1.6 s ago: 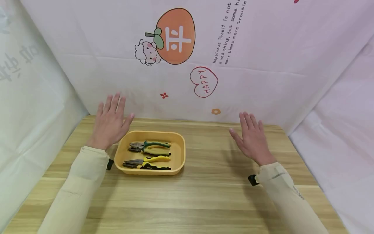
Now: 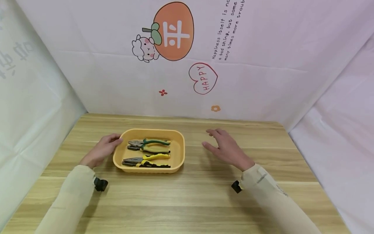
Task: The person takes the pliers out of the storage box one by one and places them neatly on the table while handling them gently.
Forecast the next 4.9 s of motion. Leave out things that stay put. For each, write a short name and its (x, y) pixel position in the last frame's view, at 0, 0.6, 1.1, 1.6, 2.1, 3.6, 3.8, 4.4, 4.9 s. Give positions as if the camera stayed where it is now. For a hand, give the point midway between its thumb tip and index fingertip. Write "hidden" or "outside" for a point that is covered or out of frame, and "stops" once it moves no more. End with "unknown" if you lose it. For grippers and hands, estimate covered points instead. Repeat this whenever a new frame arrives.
right hand: (208, 137) (200, 139) (194, 140) (186, 142) (177, 145) (153, 149) (153, 152) (152, 158) (154, 159)

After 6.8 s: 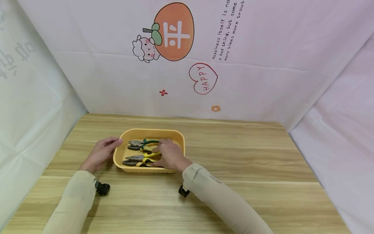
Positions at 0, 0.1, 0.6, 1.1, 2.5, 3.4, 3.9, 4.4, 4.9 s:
yellow and black needle-nose pliers: (147, 158) (147, 157) (147, 152) (149, 149) (169, 144) (185, 143) (192, 141) (198, 139) (201, 139)
right hand: (154, 159) (155, 159) (155, 155) (158, 152) (177, 147) (193, 146) (199, 146) (203, 145) (204, 147)

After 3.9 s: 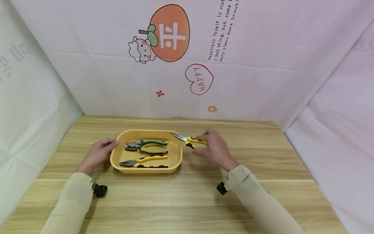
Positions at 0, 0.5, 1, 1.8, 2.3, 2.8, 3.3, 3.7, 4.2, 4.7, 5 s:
yellow and black needle-nose pliers: (189, 141) (195, 139) (198, 139) (200, 142) stops
right hand: (196, 145) (200, 145) (201, 147) (203, 150) (204, 151) (203, 151) (203, 151) stops

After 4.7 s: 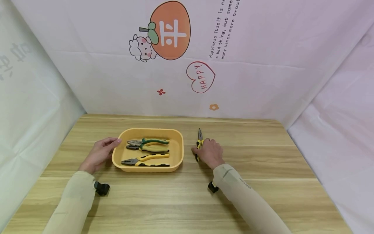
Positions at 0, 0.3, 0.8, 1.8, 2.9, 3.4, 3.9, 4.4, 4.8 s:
right hand: (201, 149) (202, 150) (201, 146) (202, 136) (188, 136) (181, 137) (172, 136) (165, 138) (162, 140)

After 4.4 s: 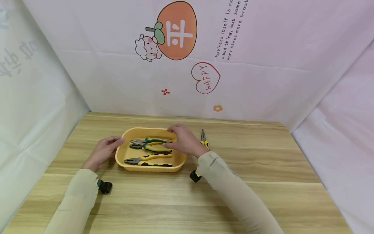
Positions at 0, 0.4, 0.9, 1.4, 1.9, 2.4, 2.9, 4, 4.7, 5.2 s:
right hand: (169, 138) (166, 140) (161, 140) (159, 143) (158, 143) (157, 143) (156, 144) (155, 143) (159, 140) (160, 140)

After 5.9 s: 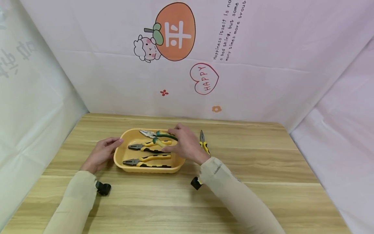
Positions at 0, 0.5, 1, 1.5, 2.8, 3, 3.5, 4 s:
green and yellow combination pliers: (159, 138) (168, 137) (176, 136) (185, 136) (204, 137) (207, 136) (213, 135) (218, 136)
right hand: (168, 141) (177, 141) (185, 140) (194, 140) (212, 141) (215, 141) (221, 143) (224, 146)

